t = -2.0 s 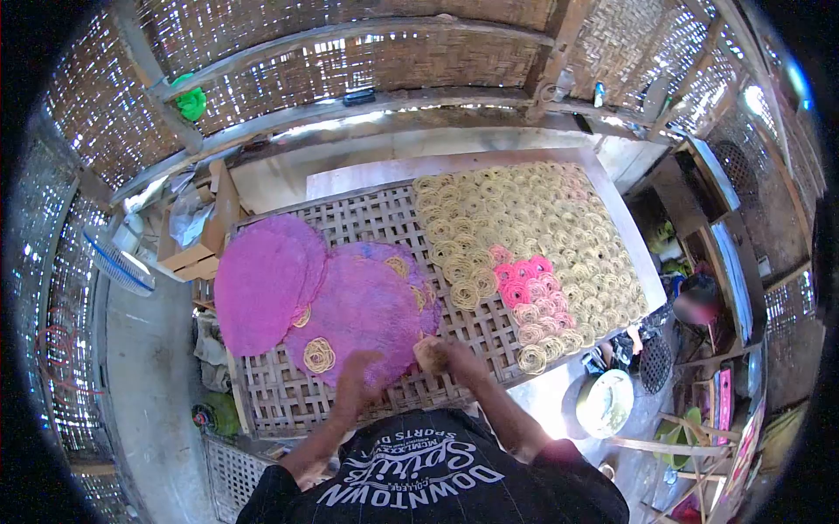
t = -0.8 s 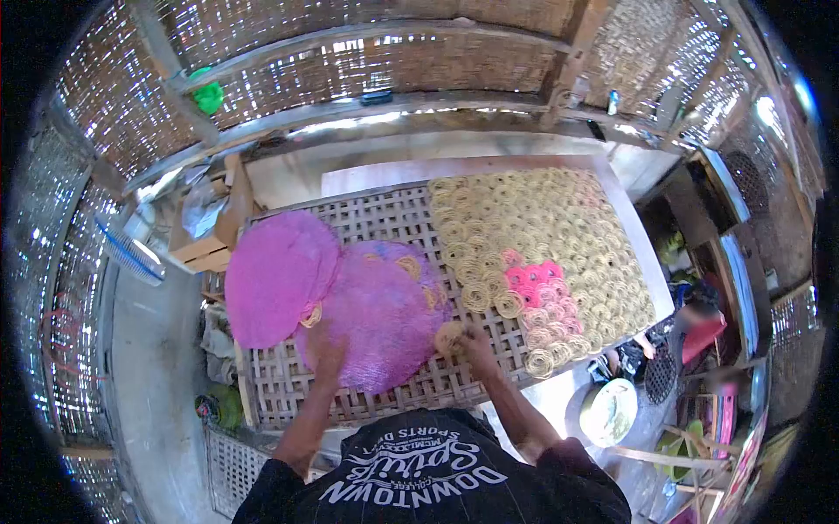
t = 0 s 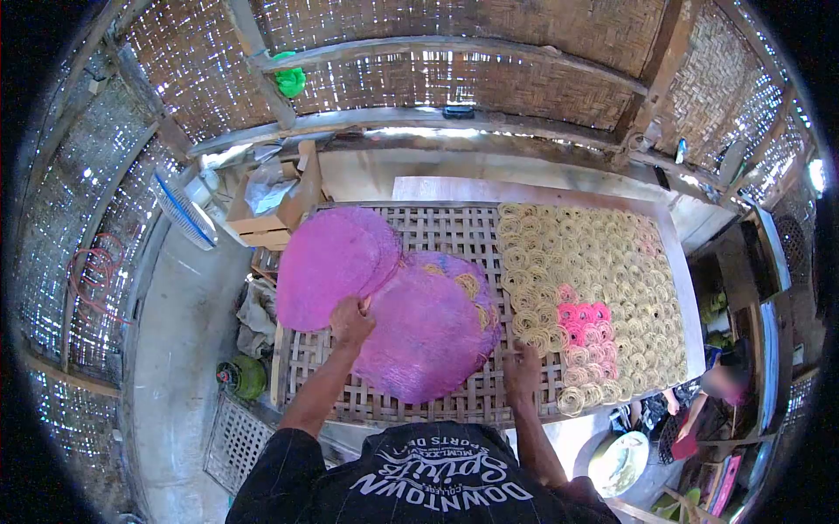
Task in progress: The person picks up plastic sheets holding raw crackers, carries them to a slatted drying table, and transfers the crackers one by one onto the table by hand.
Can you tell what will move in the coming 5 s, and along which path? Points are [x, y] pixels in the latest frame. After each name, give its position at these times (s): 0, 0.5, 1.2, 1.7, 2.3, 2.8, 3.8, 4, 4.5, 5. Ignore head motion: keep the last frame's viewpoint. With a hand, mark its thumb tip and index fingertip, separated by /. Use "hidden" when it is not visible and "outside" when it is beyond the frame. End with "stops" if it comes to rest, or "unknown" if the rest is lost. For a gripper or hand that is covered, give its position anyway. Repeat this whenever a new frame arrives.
pink round plastic sheet: [422, 326] [437, 332] [451, 334] [413, 300] [328, 272] stops
yellow spiral cracker: [363, 305] [434, 354] [529, 376] [560, 356] stops
yellow spiral cracker: hidden hidden hidden hidden [462, 352] [460, 354] [544, 362] stops
yellow spiral cracker: hidden hidden hidden hidden [440, 324] [440, 324] [457, 343] [492, 358] [551, 384] [560, 379]
yellow spiral cracker: hidden hidden hidden hidden [429, 358] [429, 358] [429, 358] [429, 358] [434, 360] [474, 382]
left hand: [366, 309]/[360, 306] [441, 377]/[440, 361] [430, 370]/[431, 363] [351, 303]/[344, 289] [287, 307]/[274, 308] [407, 328]/[399, 306] [461, 344]/[457, 336] [484, 376]/[489, 361] [426, 360]/[434, 347] [472, 396]/[469, 382]
right hand: [507, 354]/[516, 344] [441, 360]/[437, 361] [530, 379]/[530, 379] [559, 362]/[576, 348] [480, 361]/[486, 347] [466, 350]/[469, 345] [543, 363]/[555, 354] [512, 371]/[515, 369] [553, 383]/[563, 377] [497, 389]/[495, 391]

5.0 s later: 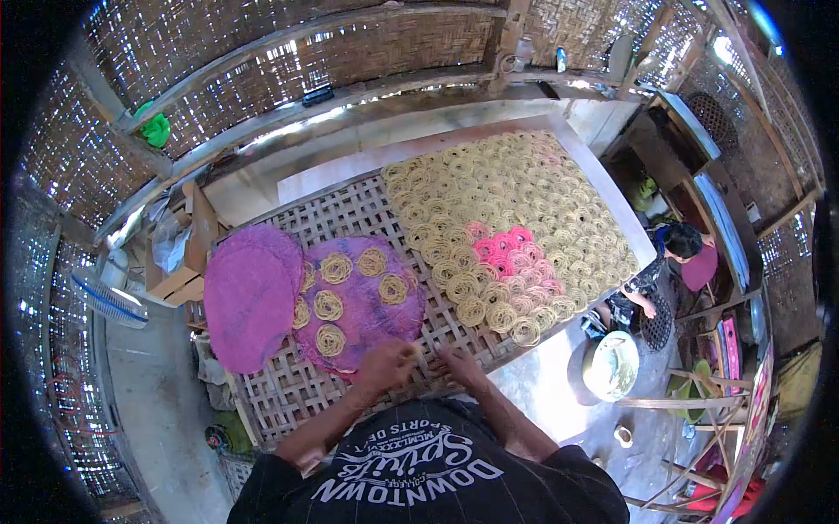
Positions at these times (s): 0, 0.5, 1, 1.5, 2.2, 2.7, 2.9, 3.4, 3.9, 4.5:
yellow spiral cracker: [412, 351] [503, 341] [508, 337] [508, 337] [508, 337] hidden hidden hidden hidden hidden
yellow spiral cracker: [392, 288] [395, 288] [452, 338] [479, 326] [475, 308] [475, 308] [475, 308] hidden hidden hidden
yellow spiral cracker: [371, 262] [371, 262] [371, 262] [373, 259] [448, 336] [487, 347] [470, 331] hidden hidden hidden
yellow spiral cracker: [336, 267] [336, 267] [336, 267] [336, 267] [336, 267] [339, 266] [343, 264] [389, 249] [371, 180] [373, 180]
yellow spiral cracker: [307, 276] [307, 276] [307, 276] [307, 276] [307, 276] [307, 276] [307, 276] [308, 274] [292, 267] [361, 221]
left hand: [416, 365]/[408, 353] [388, 296]/[379, 286] [445, 345]/[448, 331] [370, 272]/[365, 258] [423, 331]/[423, 317] [335, 268]/[332, 255] [345, 269]/[343, 257] [318, 281]/[307, 270] [291, 263]/[283, 271] [324, 278]/[315, 260]
right hand: [442, 348]/[442, 350] [505, 339]/[514, 335] [460, 334]/[454, 335] [479, 327]/[488, 319] [451, 330]/[448, 329] [489, 346]/[499, 338] [456, 327]/[464, 324] [391, 240]/[389, 241] [369, 178]/[368, 169] [355, 216]/[356, 211]

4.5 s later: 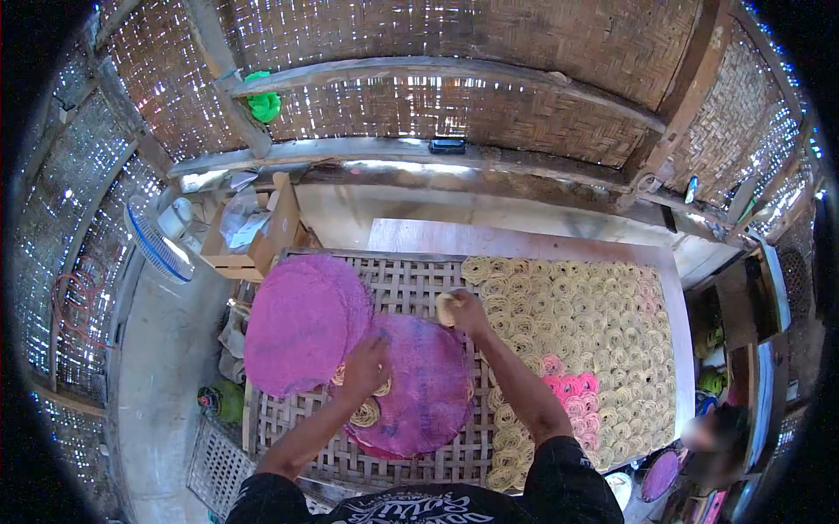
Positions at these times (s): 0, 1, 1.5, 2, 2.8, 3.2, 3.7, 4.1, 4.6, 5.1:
purple printed plastic sheet: [406, 384] [406, 384] [406, 384] [406, 384] [406, 384] [406, 384] [406, 384] [399, 382] [406, 387] [362, 343]
yellow spiral cracker: [446, 309] [473, 291] [473, 291] [473, 291] [473, 291] [473, 291] [473, 291] hidden hidden hidden
yellow spiral cracker: [380, 383] [444, 346] [476, 313] [475, 314] [475, 314] [475, 314] [475, 314] hidden hidden hidden
yellow spiral cracker: [364, 411] [369, 412] [369, 418] [443, 380] [479, 340] [479, 340] hidden hidden hidden hidden
yellow spiral cracker: [340, 375] [340, 375] [340, 375] [346, 369] [328, 356] [410, 420] [473, 353] stops
left hand: [385, 360]/[384, 338] [371, 410]/[374, 390] [368, 421]/[366, 410] [371, 398]/[357, 379] [326, 362]/[321, 355] [399, 414]/[400, 406] [356, 414]/[338, 396] [348, 392]/[331, 378] [357, 380]/[353, 373] [285, 331]/[282, 325]
right hand: [443, 304]/[445, 297] [445, 348]/[449, 343] [463, 338]/[471, 326] [447, 377]/[448, 374] [436, 396]/[444, 381] [422, 424]/[422, 416] [483, 360]/[483, 357] [464, 400]/[473, 392] [455, 436]/[463, 428] [472, 431]/[473, 424]

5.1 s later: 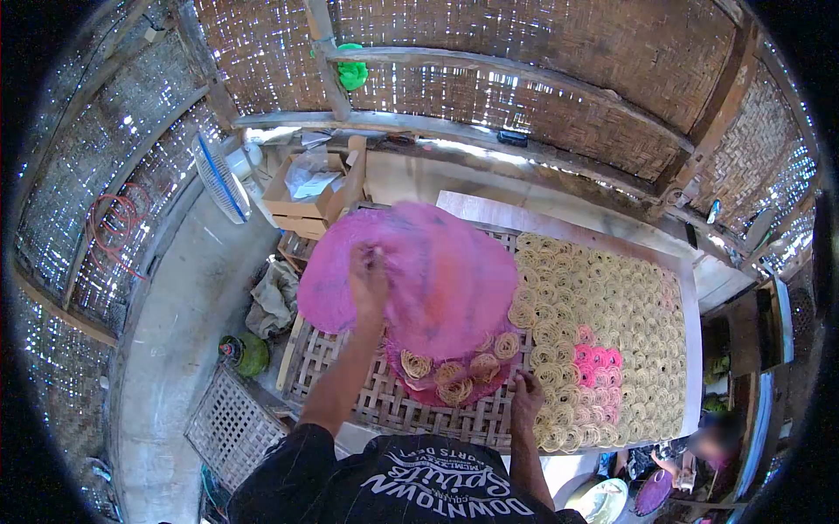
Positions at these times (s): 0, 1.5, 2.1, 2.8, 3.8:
purple printed plastic sheet: [439, 278] [368, 269] [365, 269] hidden hidden
stack of pink plastic sheets: [336, 272] [336, 272] [370, 263] [408, 262] [640, 393]
left hand: [379, 251]/[375, 247] [317, 302]/[297, 300] [430, 280]/[399, 261] [412, 301]/[411, 288] [477, 338]/[479, 323]
right hand: [520, 377]/[519, 373] [471, 400]/[470, 391] [478, 393]/[484, 385] [464, 365]/[466, 357] [611, 422]/[621, 434]

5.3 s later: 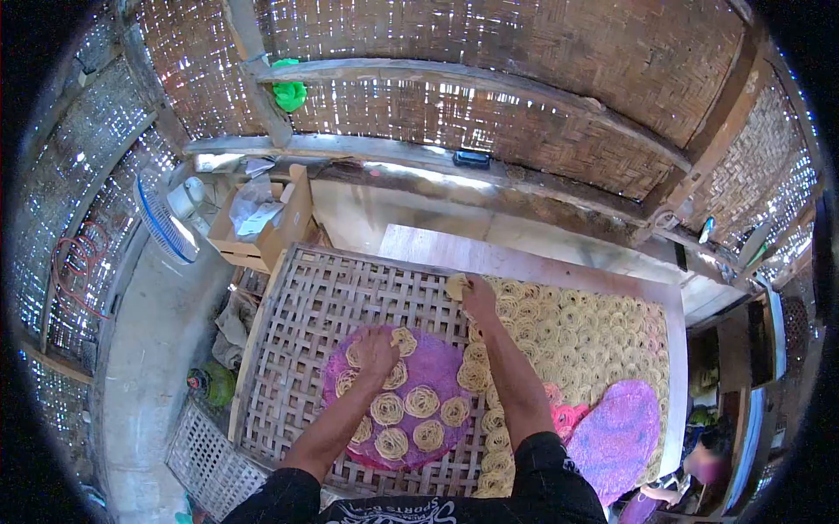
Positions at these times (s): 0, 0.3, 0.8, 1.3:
yellow spiral cracker: [402, 342] [413, 331] [455, 305] [455, 305]
yellow spiral cracker: [358, 352] [358, 352] [366, 350] [386, 324]
left hand: [395, 344]/[385, 335] [421, 342]/[413, 331] [374, 356]/[366, 345] [382, 307]/[380, 309]
right hand: [463, 287]/[468, 281] [448, 314]/[455, 309] [461, 303]/[464, 294] [398, 331]/[399, 312]

